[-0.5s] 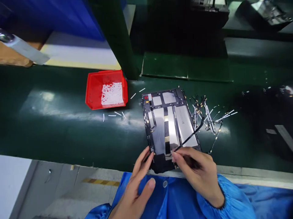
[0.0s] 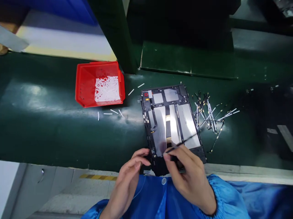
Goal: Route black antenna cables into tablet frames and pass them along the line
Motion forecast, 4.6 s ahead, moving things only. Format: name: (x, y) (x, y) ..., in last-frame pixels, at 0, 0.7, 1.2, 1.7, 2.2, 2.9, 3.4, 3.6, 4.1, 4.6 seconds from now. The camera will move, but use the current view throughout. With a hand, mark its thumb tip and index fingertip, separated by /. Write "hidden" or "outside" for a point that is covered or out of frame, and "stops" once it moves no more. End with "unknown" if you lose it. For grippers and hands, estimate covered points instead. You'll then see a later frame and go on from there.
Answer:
black antenna cable: (184, 141) (174, 129) (158, 128) (152, 131) (152, 130) (160, 133) (140, 163) (145, 179) (151, 172) (151, 183)
left hand: (139, 158)/(147, 165) (150, 152)/(149, 151) (149, 152)/(148, 151) (149, 152)/(148, 152) (151, 153)/(150, 153) (148, 166)/(152, 165) (146, 163)/(151, 164) (143, 163)/(150, 164) (152, 172)/(151, 172) (153, 169)/(158, 159)
right hand: (169, 157)/(166, 158) (165, 152)/(160, 150) (162, 155)/(157, 156) (161, 154)/(156, 156) (161, 155)/(156, 156) (155, 157)/(159, 159) (156, 165)/(149, 156) (153, 161)/(151, 159) (154, 167)/(153, 168) (158, 181)/(153, 184)

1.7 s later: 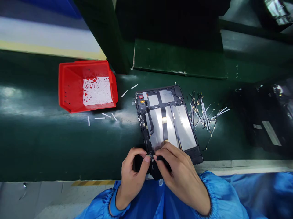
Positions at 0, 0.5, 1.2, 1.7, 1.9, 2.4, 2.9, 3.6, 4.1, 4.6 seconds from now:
black antenna cable: (148, 134) (149, 134) (158, 136) (138, 169) (144, 185) (149, 178) (150, 192) (151, 160) (155, 145) (155, 142)
left hand: (146, 156)/(145, 156) (148, 156)/(147, 157) (146, 171)/(150, 169) (144, 167)/(149, 168) (141, 168)/(148, 168) (150, 177)/(149, 176) (152, 174)/(156, 164) (155, 168)/(150, 168) (154, 144)/(153, 144) (154, 142)/(153, 143)
right hand: (159, 158)/(154, 160) (159, 159)/(154, 160) (154, 162)/(158, 164) (155, 170)/(146, 161) (151, 166)/(149, 164) (153, 172)/(151, 175) (159, 190)/(154, 194) (139, 121)/(129, 103) (167, 158)/(159, 158) (164, 159)/(158, 156)

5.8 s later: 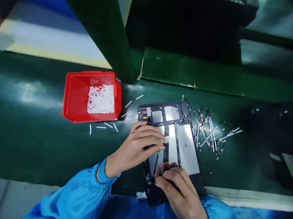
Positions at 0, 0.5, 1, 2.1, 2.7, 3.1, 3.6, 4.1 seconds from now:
black tablet frame: (170, 150) (170, 150) (170, 150) (170, 150) (168, 159) (253, 50) outside outside
black antenna cable: (158, 155) (158, 154) (160, 145) (161, 155) (152, 157) (234, 41) hidden hidden
left hand: (163, 147)/(163, 147) (163, 147)/(163, 148) (161, 163)/(157, 135) (151, 152)/(152, 128) (141, 182)/(138, 160) (154, 155)/(156, 136) (149, 142)/(154, 130) (151, 144)/(159, 135)
right hand: (164, 183)/(157, 182) (161, 183)/(155, 179) (162, 185)/(155, 179) outside/(157, 187) (199, 195)/(203, 165) outside outside (264, 38)/(249, 48)

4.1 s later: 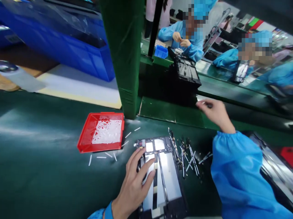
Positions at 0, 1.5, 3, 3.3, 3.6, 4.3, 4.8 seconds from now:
black antenna cable: hidden (180, 196) (155, 180) (150, 176) (147, 177) outside outside
left hand: (148, 170)/(154, 160) outside/(142, 212) (138, 206)/(141, 202) (137, 206)/(142, 201) (139, 207)/(142, 202) (135, 212)/(137, 199) outside
right hand: (201, 103)/(198, 104) (163, 209)/(162, 216) (149, 207)/(146, 210) (149, 205)/(145, 207) (148, 205)/(145, 208) (143, 217)/(139, 216) outside

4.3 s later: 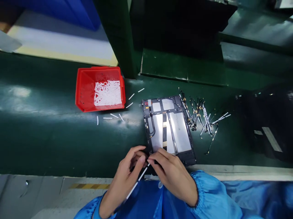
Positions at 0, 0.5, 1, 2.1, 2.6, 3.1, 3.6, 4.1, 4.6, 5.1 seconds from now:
black antenna cable: (139, 179) (150, 164) (149, 183) (156, 145) (156, 143) (158, 144) (158, 140) stops
left hand: (145, 158)/(147, 150) (152, 165)/(151, 166) (151, 166)/(158, 159) (153, 143)/(154, 142) (153, 140)/(155, 139) (159, 136)/(163, 134) (160, 129)/(164, 129) stops
right hand: (152, 161)/(149, 161) (155, 168)/(154, 167) (157, 172)/(153, 171) (165, 157)/(159, 156) (163, 156)/(156, 154) (161, 158)/(157, 156) (161, 158)/(157, 156) (161, 158)/(156, 155) (161, 157)/(155, 154) (161, 155)/(155, 152)

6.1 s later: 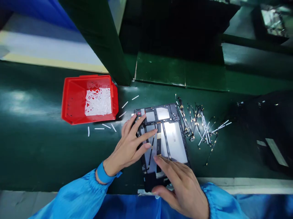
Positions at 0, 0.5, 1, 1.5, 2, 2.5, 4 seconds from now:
black tablet frame: (162, 146) (162, 146) (161, 146) (187, 138) outside outside outside
black antenna cable: (152, 145) (152, 145) (150, 145) (171, 135) hidden hidden hidden
left hand: (149, 143)/(157, 131) (151, 140)/(155, 126) (153, 158)/(142, 140) (149, 186)/(143, 137) (175, 152)/(175, 132) (167, 139)/(171, 137) (245, 183)/(240, 180)
right hand: (154, 187)/(154, 159) (141, 214)/(145, 175) (184, 165)/(186, 146) (233, 158)/(221, 136) outside outside outside/(291, 180)

